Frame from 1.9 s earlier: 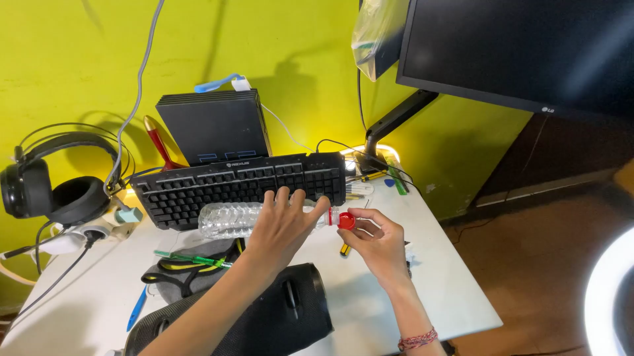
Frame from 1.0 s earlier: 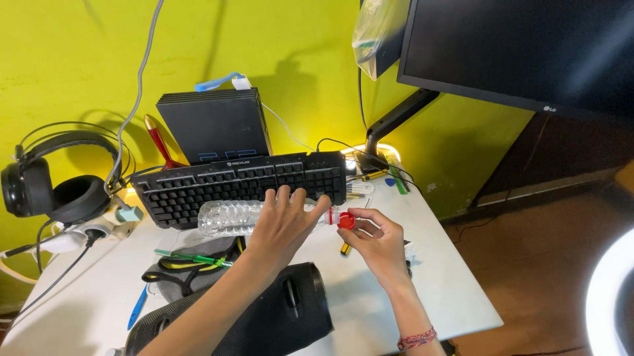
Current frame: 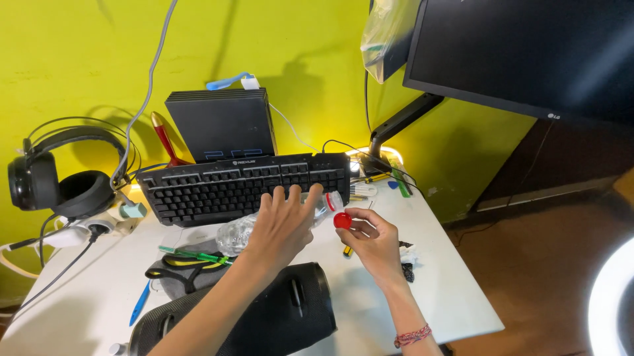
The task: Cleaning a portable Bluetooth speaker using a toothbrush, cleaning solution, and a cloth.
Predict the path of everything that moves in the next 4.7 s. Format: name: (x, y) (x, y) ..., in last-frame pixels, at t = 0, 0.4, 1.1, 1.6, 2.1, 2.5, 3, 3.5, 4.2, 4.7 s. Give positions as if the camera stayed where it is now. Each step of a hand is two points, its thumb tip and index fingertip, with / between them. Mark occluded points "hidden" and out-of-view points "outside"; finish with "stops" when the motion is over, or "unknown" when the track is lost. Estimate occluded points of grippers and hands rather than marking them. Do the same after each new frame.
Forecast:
clear plastic thinner bottle: (277, 222) (264, 215) (286, 220) (289, 222) (285, 219) (229, 217) (112, 228) (108, 235) (108, 242) (108, 242)
red bottle cap: (342, 221) (331, 227) (330, 241) (332, 244) (338, 242) stops
green toothbrush: (200, 256) (200, 256) (200, 256) (200, 256) (200, 256) (200, 256) hidden hidden (216, 248) (191, 244)
left hand: (298, 228)/(314, 197) (279, 223)/(281, 180) (302, 224)/(276, 190) (307, 226)/(280, 192) (298, 223)/(269, 190) (234, 225)/(190, 193) (123, 353)/(92, 347) (146, 352)/(127, 345) (148, 351)/(135, 344) (145, 354)/(134, 340)
right hand: (335, 234)/(346, 210) (325, 238)/(333, 217) (328, 252)/(331, 236) (331, 254)/(335, 238) (299, 242)/(305, 206) (212, 248)/(212, 205) (76, 257)/(87, 223) (70, 268)/(88, 223) (197, 260)/(200, 248) (177, 251)/(180, 248)

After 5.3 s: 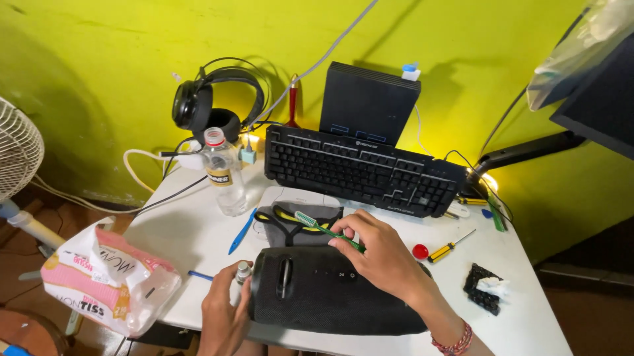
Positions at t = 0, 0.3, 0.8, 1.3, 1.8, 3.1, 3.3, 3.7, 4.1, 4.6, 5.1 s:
green toothbrush: (331, 233) (376, 225) (441, 245) (469, 258) (448, 270) (445, 266) (444, 267) (443, 269) (444, 268) (437, 270) (437, 271)
small clear spray bottle: (240, 282) (230, 256) (416, 262) (436, 238) (425, 240) (424, 231) (424, 231) (422, 233) (422, 230) (432, 212) (402, 209)
left hand: (248, 281)/(246, 263) (239, 253)/(241, 238) (433, 232)/(444, 252) (454, 221)/(456, 233) (435, 228)/(407, 237) (437, 226)/(413, 238) (438, 225)/(411, 238) (434, 229)/(407, 234) (437, 224)/(406, 233) (451, 203)/(417, 227) (404, 213)/(403, 219)
right hand: (334, 242)/(334, 237) (384, 237)/(378, 229) (453, 258)/(443, 247) (481, 273)/(474, 260) (458, 282)/(450, 266) (452, 274)/(447, 263) (451, 275)/(446, 264) (452, 276)/(445, 262) (452, 279)/(446, 265) (449, 282)/(442, 270) (446, 284)/(442, 271)

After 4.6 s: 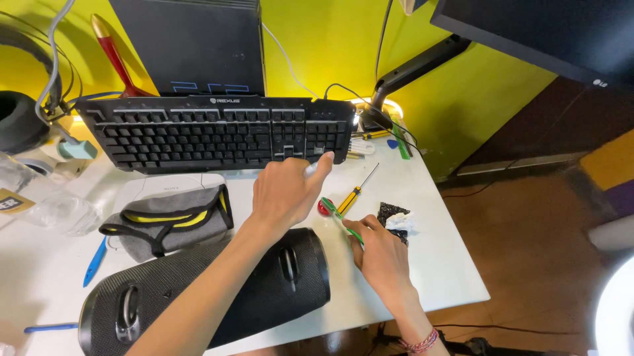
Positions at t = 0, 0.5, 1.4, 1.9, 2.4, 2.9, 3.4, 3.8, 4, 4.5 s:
green toothbrush: (345, 223) (343, 225) (342, 224) (344, 225) (349, 226) (343, 244) (346, 305) (339, 319) (345, 312) (342, 314)
small clear spray bottle: (308, 172) (273, 177) (271, 207) (269, 212) stops
left hand: (328, 155)/(296, 194) (276, 182)/(280, 187) (274, 209)/(282, 200) (272, 213)/(254, 174) (183, 261)/(162, 234) (174, 270)/(166, 255) (170, 270)/(158, 262) (172, 272)/(158, 263) (172, 271)/(157, 262) (165, 278)/(160, 263)
right hand: (354, 236)/(347, 224) (352, 239)/(347, 225) (348, 241)/(345, 224) (350, 239)/(347, 223) (353, 241)/(350, 224) (350, 267)/(346, 246) (351, 320)/(343, 300) (346, 331)/(339, 315) (348, 325)/(343, 310) (343, 327)/(343, 313)

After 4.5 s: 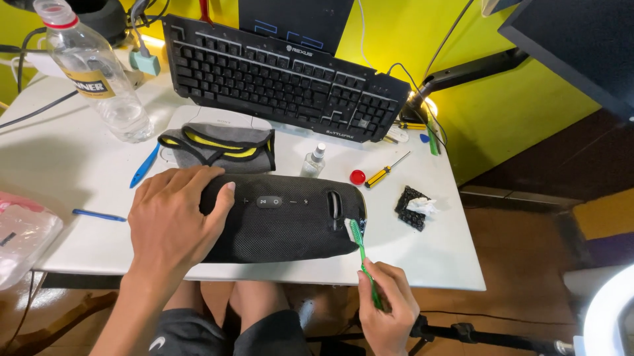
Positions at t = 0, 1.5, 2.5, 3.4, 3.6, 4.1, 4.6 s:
green toothbrush: (365, 262) (365, 269) (342, 254) (342, 247) (354, 241) (360, 240) (347, 258)
black cylindrical Bluetooth speaker: (256, 218) (268, 227) (272, 202) (270, 203) (268, 203) (266, 211) (264, 215)
left hand: (227, 186)/(220, 174) (303, 217)/(297, 186) (302, 174)/(289, 167) (293, 173)/(293, 160) (291, 174)/(291, 161) (290, 183)/(290, 165) (290, 189)/(290, 169)
right hand: (362, 273)/(366, 261) (362, 282)/(366, 267) (342, 263)/(344, 253) (340, 260)/(345, 247) (348, 256)/(356, 241) (357, 258)/(364, 240) (343, 281)/(349, 260)

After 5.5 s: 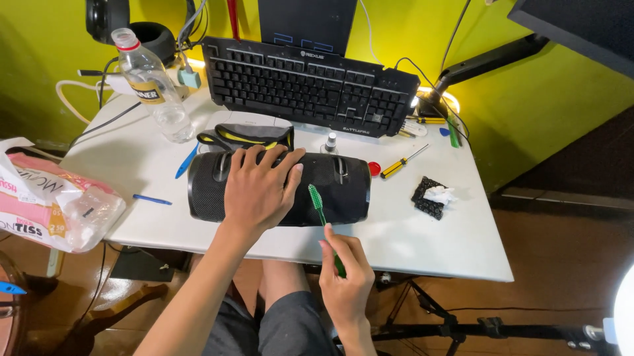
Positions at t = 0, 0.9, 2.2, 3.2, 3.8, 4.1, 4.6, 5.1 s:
green toothbrush: (326, 227) (320, 231) (338, 223) (377, 202) (378, 198) (377, 213) (369, 202) (357, 203)
black cylindrical Bluetooth speaker: (279, 189) (274, 189) (274, 191) (272, 200) stops
left hand: (298, 165)/(302, 151) (293, 165)/(297, 151) (295, 172)/(296, 155) (293, 186)/(296, 167) stops
right hand: (325, 243)/(325, 229) (320, 249)/(322, 232) (337, 242)/(338, 221) (375, 222)/(376, 201) (380, 216)/(378, 197) (378, 234)/(375, 213) (373, 221)/(369, 200) (360, 223)/(359, 200)

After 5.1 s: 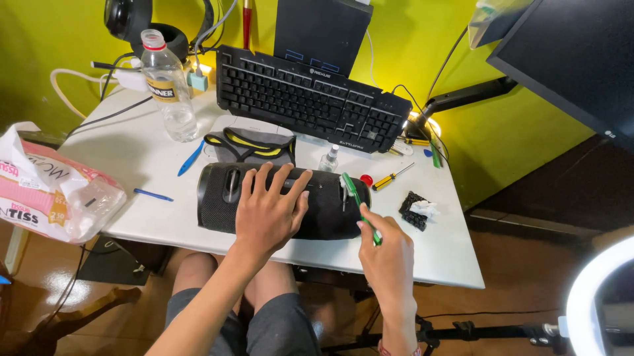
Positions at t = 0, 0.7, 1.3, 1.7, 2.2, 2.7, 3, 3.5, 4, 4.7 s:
green toothbrush: (361, 208) (358, 203) (393, 207) (363, 192) (410, 208) (404, 233) (363, 217) (280, 241) (317, 230) (322, 234)
black cylindrical Bluetooth speaker: (283, 202) (282, 202) (286, 206) (288, 209) (301, 215) (296, 219) (275, 206) (205, 235) (218, 210) (214, 217)
left hand: (303, 191)/(307, 173) (303, 191)/(305, 173) (264, 195)/(257, 172) (236, 196)/(227, 174) (234, 197)/(232, 175) (213, 188)/(234, 171) (201, 179)/(227, 168) (111, 255)/(149, 173) (248, 288)/(145, 146) (245, 276)/(167, 168)
right hand: (363, 226)/(362, 205) (361, 222)/(360, 202) (371, 225)/(382, 225) (339, 249)/(363, 191) (347, 254)/(411, 183) (301, 277)/(404, 210) (259, 276)/(348, 196) (180, 305)/(270, 213) (247, 258)/(293, 199) (260, 251)/(297, 204)

